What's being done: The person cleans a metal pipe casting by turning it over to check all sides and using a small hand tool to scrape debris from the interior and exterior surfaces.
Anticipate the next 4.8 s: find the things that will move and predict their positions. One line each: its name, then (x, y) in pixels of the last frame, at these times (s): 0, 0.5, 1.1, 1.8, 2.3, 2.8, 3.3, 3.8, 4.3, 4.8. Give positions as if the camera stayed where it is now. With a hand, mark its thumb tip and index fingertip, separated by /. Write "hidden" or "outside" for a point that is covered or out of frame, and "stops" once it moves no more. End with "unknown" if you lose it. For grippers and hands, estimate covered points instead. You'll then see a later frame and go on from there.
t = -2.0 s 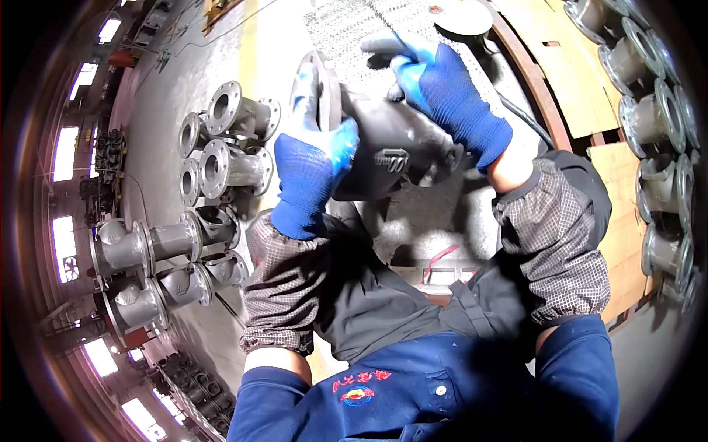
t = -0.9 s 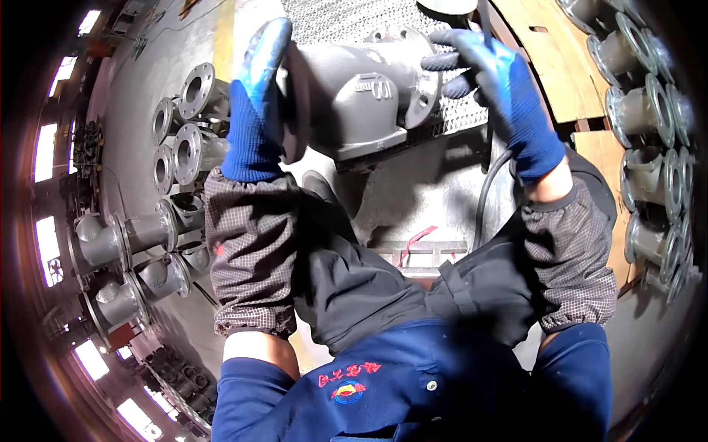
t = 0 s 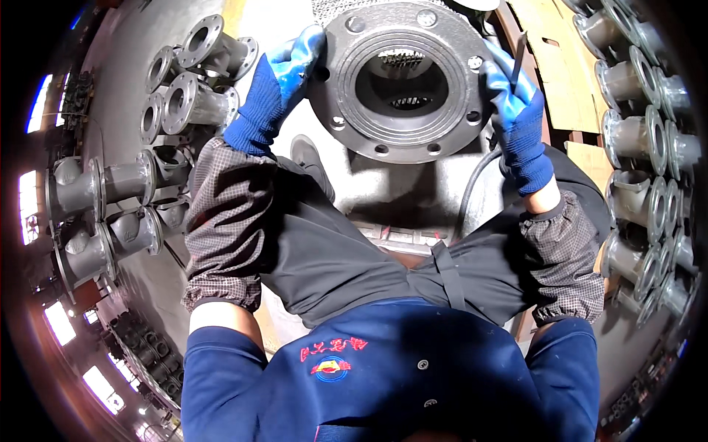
gray flanged pipe casting: (398, 86) (422, 65) (387, 47) (400, 39) (392, 44) (406, 70) (419, 67) (407, 56) (410, 51) (527, 162)
thin metal scraper tool: (517, 72) (531, 53) (491, 50) (509, 48) (495, 7) (522, 42) (510, 48) (487, 43) (496, 55) (594, 201)
left hand: (317, 34)/(327, 43) (375, 23)/(367, 20) (337, 44)/(351, 51) (465, 177)/(466, 154) outside (367, 11)/(352, 19) (405, 5)/(413, 2) outside outside (491, 77)/(489, 78)
right hand: (492, 68)/(485, 41) (510, 57)/(505, 51) (467, 49)/(457, 51) (485, 49)/(483, 41) (468, 27)/(465, 19) (481, 52)/(481, 35) (493, 41)/(479, 47) (482, 46)/(467, 56) (478, 50)/(461, 57) (586, 193)/(570, 199)

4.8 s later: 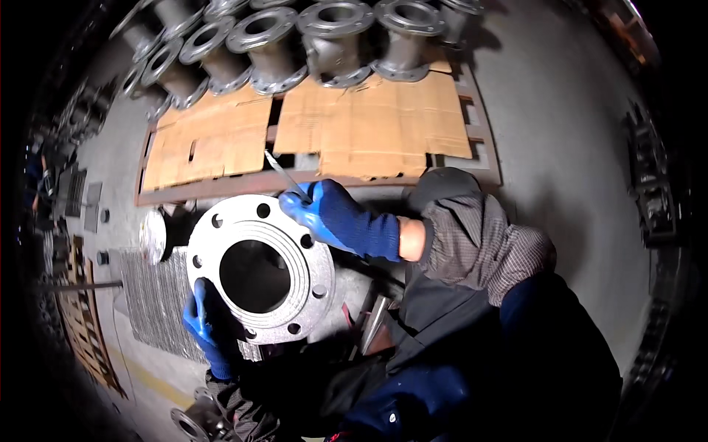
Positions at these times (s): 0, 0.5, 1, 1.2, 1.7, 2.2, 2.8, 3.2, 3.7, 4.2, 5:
gray flanged pipe casting: (261, 271) (455, 98) (482, 57) (484, 55) (480, 51) (464, 41) (468, 55) stops
thin metal scraper tool: (291, 182) (513, 76) (514, 43) (523, 74) (513, 74) (496, 34) (472, 201) (425, 132) (302, 227) (171, 345) (220, 372)
left hand: (201, 296)/(207, 282) (393, 81)/(387, 74) (455, 45)/(453, 52) (480, 45)/(476, 58) (491, 66)/(482, 48) (488, 63)/(482, 35) (205, 282)/(186, 250) outside outside outside (244, 432)/outside
right hand: (280, 201)/(290, 218) (495, 75)/(492, 89) (507, 36)/(504, 39) (512, 41)/(512, 49) (515, 55)/(509, 61) (492, 35)/(491, 41) (466, 199)/(459, 210) (418, 141)/(407, 156) (247, 156)/(250, 157) (144, 358)/(161, 353) (187, 360)/(199, 359)

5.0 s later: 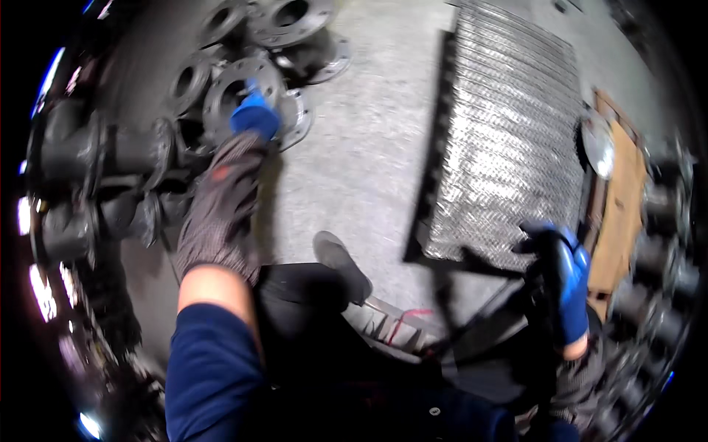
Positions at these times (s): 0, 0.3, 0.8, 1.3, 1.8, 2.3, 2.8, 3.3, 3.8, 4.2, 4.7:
gray flanged pipe casting: (254, 106) (323, 190) (316, 193) (333, 192) (401, 231) (525, 235) (540, 249) (547, 260) (570, 291) (580, 306) (570, 324)
thin metal scraper tool: (520, 282) hidden hidden hidden (499, 201) (538, 238) (567, 268) (586, 292) (611, 282) (633, 283) (623, 283)
left hand: (268, 101)/(251, 77) (329, 218)/(314, 168) (262, 157)/(288, 161) (287, 143)/(288, 165) (300, 148)/(299, 175) (494, 118)/(481, 137) (509, 156)/(510, 134) (509, 176)/(529, 154) (589, 219)/(573, 197) (627, 280)/(600, 261) (605, 282)/(608, 237)
right hand: (558, 235)/(533, 227) (478, 207)/(473, 192) (364, 209)/(369, 206) (375, 189)/(373, 192) (481, 212)/(466, 212) (562, 242)/(553, 236) (578, 249)/(562, 248) (597, 264)/(588, 257) (604, 276)/(591, 270) (629, 273)/(619, 262) (601, 282)/(623, 260)

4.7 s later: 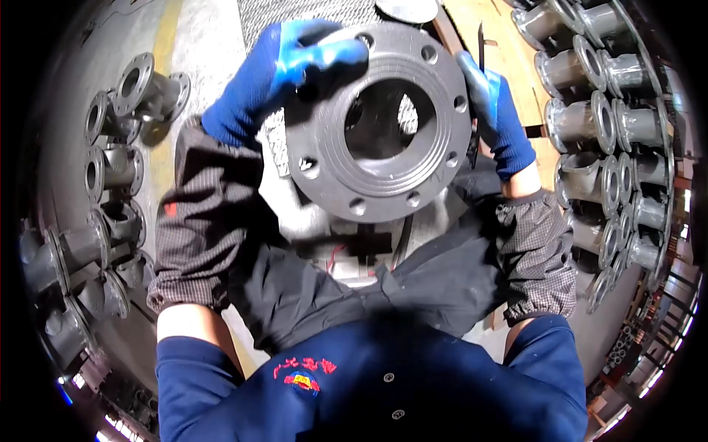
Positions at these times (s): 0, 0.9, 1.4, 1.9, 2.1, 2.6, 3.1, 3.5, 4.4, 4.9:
gray flanged pipe casting: (376, 124) (366, 141) (326, 120) (336, 98) (325, 98) (325, 98) (337, 92) (336, 103) (286, 143) (300, 119)
thin metal scraper tool: (481, 72) (490, 69) (420, 84) (418, 20) (401, 15) (393, 14) (409, 71) (450, 108) (397, 177) (418, 145)
left hand: (346, 54)/(351, 30) (301, 62)/(299, 48) (249, 65)/(253, 57) (405, 142)/(378, 109) (381, 147)/(359, 128) (340, 103)/(340, 96) (260, 63)/(277, 54) (254, 89)/(260, 65) (199, 124)/(224, 99) (215, 107)/(195, 67)
right hand: (455, 90)/(454, 51) (441, 97)/(439, 65) (396, 40)/(379, 33) (388, 37)/(392, 23) (379, 33)/(373, 27) (362, 25)/(364, 5) (380, 37)/(360, 20) (456, 5)/(422, 1) (390, 71)/(362, 80) (374, 67)/(363, 52)

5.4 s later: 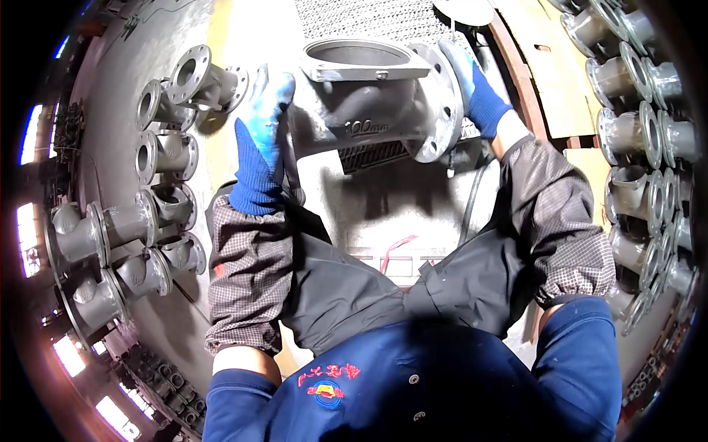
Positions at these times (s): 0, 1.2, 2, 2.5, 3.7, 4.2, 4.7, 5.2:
gray flanged pipe casting: (371, 107) (371, 116) (374, 115) (375, 117) (375, 115) (377, 114) (379, 119) (372, 115)
thin metal scraper tool: (452, 110) (469, 45) (482, 103) (486, 102) (488, 96) (485, 96) (406, 23) (502, 131)
left hand: (271, 87)/(280, 71) (348, 62)/(314, 49) (362, 69)/(312, 55) (365, 66)/(312, 52) (365, 69)/(316, 54) (364, 69)/(314, 55) (365, 74)/(315, 53) (292, 89)/(296, 56)
right hand: (432, 70)/(430, 41) (467, 54)/(470, 32) (449, 86)/(413, 45) (456, 73)/(411, 43) (455, 81)/(410, 46) (453, 78)/(411, 40) (369, 39)/(401, 12) (496, 61)/(475, 69)

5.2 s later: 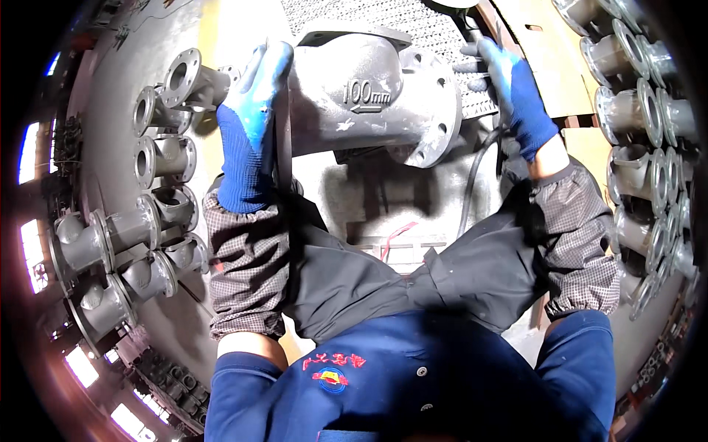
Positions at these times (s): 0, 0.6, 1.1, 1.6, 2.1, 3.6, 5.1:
gray flanged pipe casting: (360, 99) (361, 91) (367, 73) (342, 88) (348, 92) (350, 105) (353, 95)
thin metal scraper tool: (497, 110) (456, 165) (444, 152) (435, 152) (437, 158) (487, 125) hidden
left hand: (279, 80)/(281, 49) (267, 77)/(262, 42) (288, 62)/(289, 32) (253, 101)/(255, 76) (251, 98)/(253, 75) (297, 97)/(265, 66) (289, 102)/(257, 68)
right hand: (485, 40)/(465, 50) (458, 81)/(439, 86) (447, 78)/(436, 70) (442, 68)/(420, 75) (446, 68)/(424, 75) (458, 73)/(451, 66) (395, 19)/(384, 8)

